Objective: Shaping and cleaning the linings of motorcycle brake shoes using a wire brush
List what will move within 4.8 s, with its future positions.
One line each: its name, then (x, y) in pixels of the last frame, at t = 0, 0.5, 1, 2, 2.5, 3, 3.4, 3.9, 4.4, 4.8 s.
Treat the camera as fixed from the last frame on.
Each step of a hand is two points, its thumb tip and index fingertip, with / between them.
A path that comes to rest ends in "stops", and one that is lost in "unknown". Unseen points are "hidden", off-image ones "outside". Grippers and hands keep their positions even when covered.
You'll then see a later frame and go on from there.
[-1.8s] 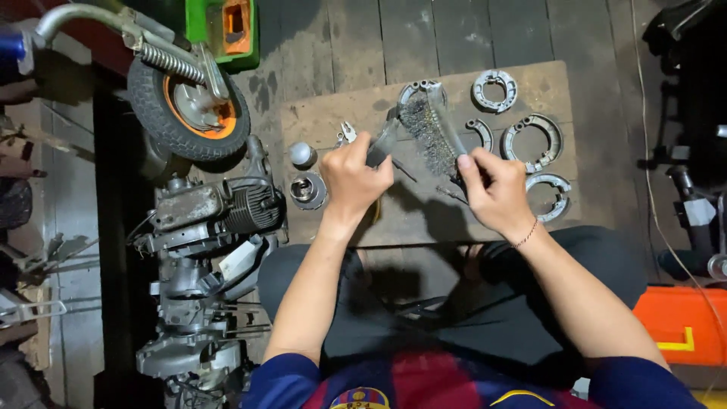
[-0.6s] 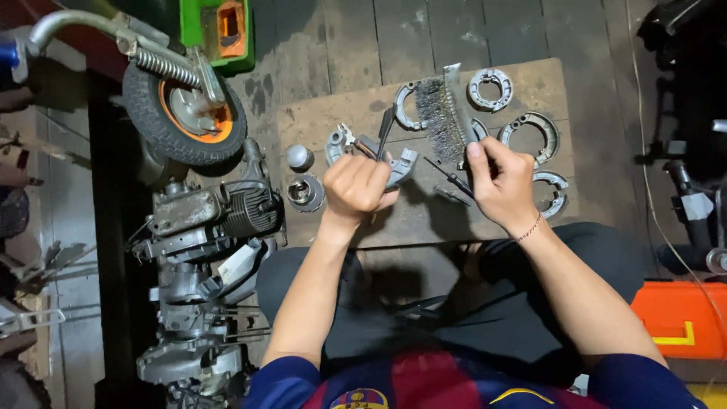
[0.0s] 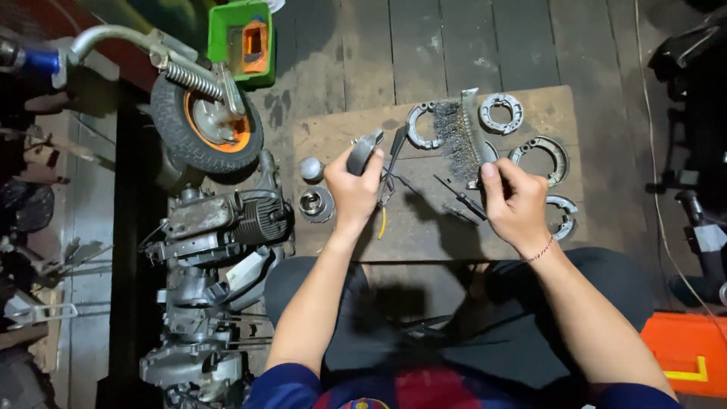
wire brush: (471, 148) (468, 149) (472, 150) (458, 119) (498, 58) (462, 84) (471, 85) (469, 84) (453, 103) (477, 79)
curved gray brake shoe: (362, 157) (362, 174) (362, 169) (376, 131) (385, 100) (378, 107) (382, 107) (378, 113) (394, 129) (388, 122)
left hand: (380, 151)/(375, 168) (378, 147)/(359, 165) (377, 145)/(357, 168) (386, 104)/(372, 135) (402, 100)/(399, 109) (390, 111)/(386, 114) (390, 114)/(385, 115) (387, 118)/(382, 120) (395, 118)/(391, 116) (389, 117)/(380, 133)
right hand: (489, 161)/(487, 190) (486, 163)/(483, 190) (485, 164)/(485, 189) (474, 137)/(479, 169) (503, 76)/(494, 111) (478, 109)/(474, 120) (486, 108)/(482, 118) (485, 111)/(476, 116) (492, 120)/(487, 124) (496, 107)/(495, 121)

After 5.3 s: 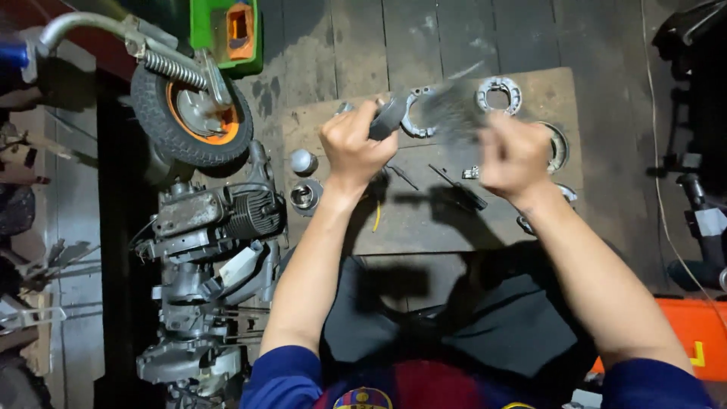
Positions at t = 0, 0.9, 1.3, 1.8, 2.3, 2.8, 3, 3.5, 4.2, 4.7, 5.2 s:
wire brush: (463, 111) (446, 102) (455, 68) (451, 82) (491, 49) (487, 57) (486, 57) (482, 60) (486, 68) (501, 76) (479, 117)
curved gray brake shoe: (385, 118) (377, 110) (380, 110) (368, 119) (359, 119) (365, 116) (363, 110) (358, 123) (377, 101) (372, 144) (401, 201)
left hand: (385, 105)/(376, 118) (382, 100)/(370, 102) (380, 103)/(371, 103) (379, 103)/(362, 113) (400, 124)/(374, 118) (384, 108)/(382, 110) (373, 93)/(373, 107) (337, 76)/(367, 108) (398, 99)/(395, 105) (376, 146)/(367, 128) (389, 209)/(383, 208)
right hand: (484, 111)/(492, 136) (470, 117)/(470, 135) (476, 84)/(481, 110) (471, 100)/(476, 127) (511, 71)/(510, 93) (507, 74)/(507, 99) (506, 76)/(506, 98) (503, 78)/(502, 90) (505, 84)/(507, 101) (519, 92)/(526, 102) (491, 141)/(494, 146)

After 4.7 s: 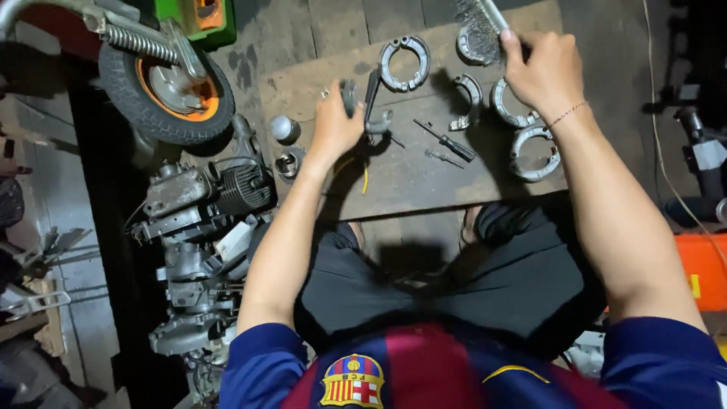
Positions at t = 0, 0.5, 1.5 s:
wire brush: (491, 20) (470, 71) (428, 152)
curved gray brake shoe: (354, 108) (393, 168) (409, 148)
left hand: (360, 110)/(348, 91) (381, 177)/(374, 177) (420, 176)/(412, 168)
right hand: (511, 38)/(520, 50) (483, 97)/(487, 102) (442, 173)/(446, 166)

